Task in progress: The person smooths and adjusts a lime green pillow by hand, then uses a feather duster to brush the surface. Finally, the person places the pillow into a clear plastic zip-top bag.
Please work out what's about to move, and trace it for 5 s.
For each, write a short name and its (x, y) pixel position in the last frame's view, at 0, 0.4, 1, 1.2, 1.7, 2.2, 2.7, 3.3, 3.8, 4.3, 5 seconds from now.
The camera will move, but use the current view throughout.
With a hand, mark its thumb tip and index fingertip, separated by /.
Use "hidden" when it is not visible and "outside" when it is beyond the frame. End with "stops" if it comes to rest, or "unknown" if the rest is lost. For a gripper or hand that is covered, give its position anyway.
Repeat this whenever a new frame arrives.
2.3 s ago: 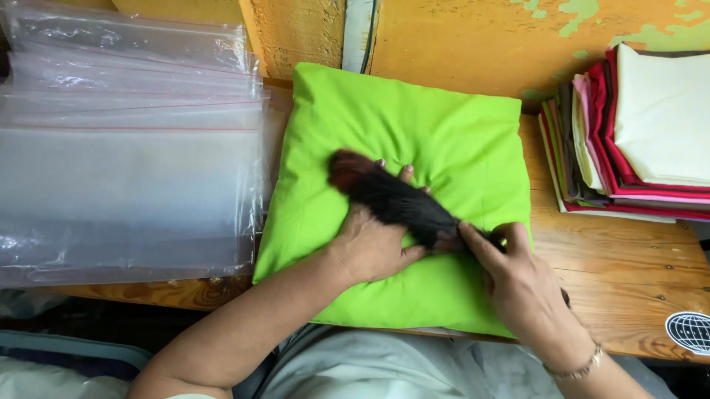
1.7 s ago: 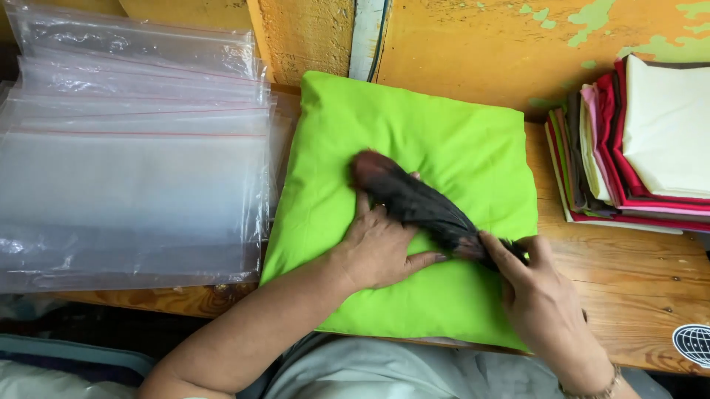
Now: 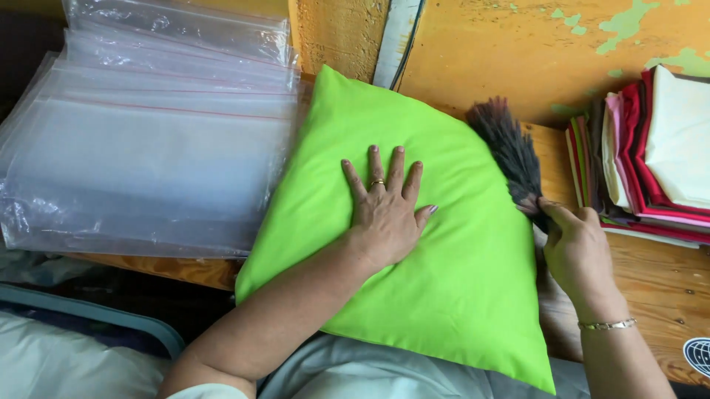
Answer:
lime green pillow: (397, 227) (398, 225) (408, 229) (441, 233) (457, 238) (447, 233) (452, 233) (452, 225) stops
dark feather duster: (521, 177) (489, 184) (600, 210) stops
left hand: (434, 204)/(416, 160) (429, 205)/(412, 164) (404, 188)/(410, 187) (424, 180)/(430, 182) (472, 177)/(448, 135) (449, 196)/(432, 164) (431, 157)/(403, 130) (460, 235)/(445, 184) (406, 207)/(379, 162) (438, 158)/(426, 131) (443, 164)/(428, 127)
right hand: (557, 224)/(544, 197) (527, 241)/(511, 208) (511, 237)/(514, 245) (544, 241)/(558, 223) (520, 207)/(546, 161) (470, 197)/(494, 162) (470, 215)/(491, 179) (450, 292)/(463, 220) (532, 252)/(560, 216) (477, 172)/(502, 147) (513, 160)/(540, 135)

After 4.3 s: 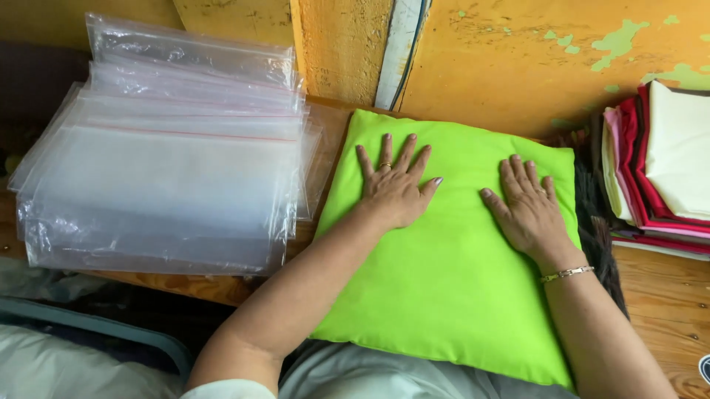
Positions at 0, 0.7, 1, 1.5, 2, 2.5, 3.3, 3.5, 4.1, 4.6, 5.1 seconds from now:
lime green pillow: (453, 244) (453, 244) (453, 244) (453, 244) (453, 244) (478, 231) (454, 213) stops
clear plastic zip-top bag: (164, 191) (164, 191) (164, 191) (164, 191) (164, 191) (164, 191) (164, 191) (164, 191) (168, 186) (224, 167) (352, 174)
left hand: (438, 173)/(427, 146) (444, 178)/(429, 142) (442, 180)/(428, 142) (469, 205)/(457, 158) (432, 232)/(411, 176) (417, 179)/(409, 165) (456, 248)/(443, 196) (412, 227)/(392, 185) (276, 160)/(250, 155) (365, 163)/(351, 138) (442, 234)/(447, 198)
right hand: (478, 186)/(503, 161) (514, 173)/(541, 148) (447, 256)/(461, 200) (504, 295)/(530, 236) (541, 282)/(577, 252) (590, 250)/(613, 240) (488, 270)/(498, 218) (501, 245)/(526, 209) (493, 256)/(498, 216) (437, 195)/(435, 170) (460, 166)/(457, 170)

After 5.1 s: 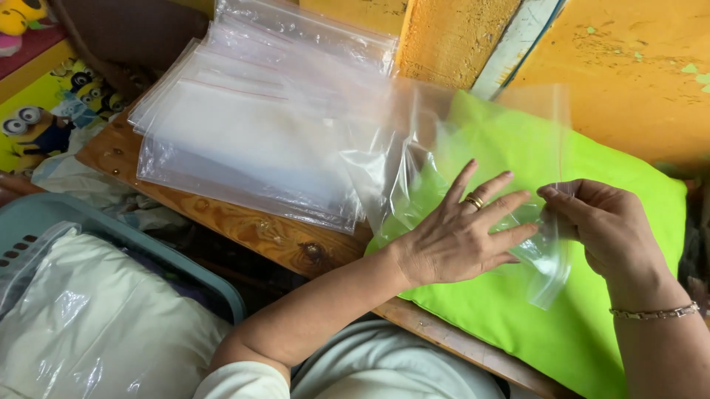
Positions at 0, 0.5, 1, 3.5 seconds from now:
lime green pillow: (538, 238) (538, 238) (538, 238) (602, 346)
clear plastic zip-top bag: (449, 177) (445, 189) (448, 177) (428, 196)
left hand: (516, 258)/(534, 223) (541, 200)/(510, 209) (475, 164)/(488, 128) (503, 218)/(512, 222)
right hand: (548, 194)/(543, 197) (514, 232)/(535, 240) (527, 195)/(512, 230) outside/(650, 295)

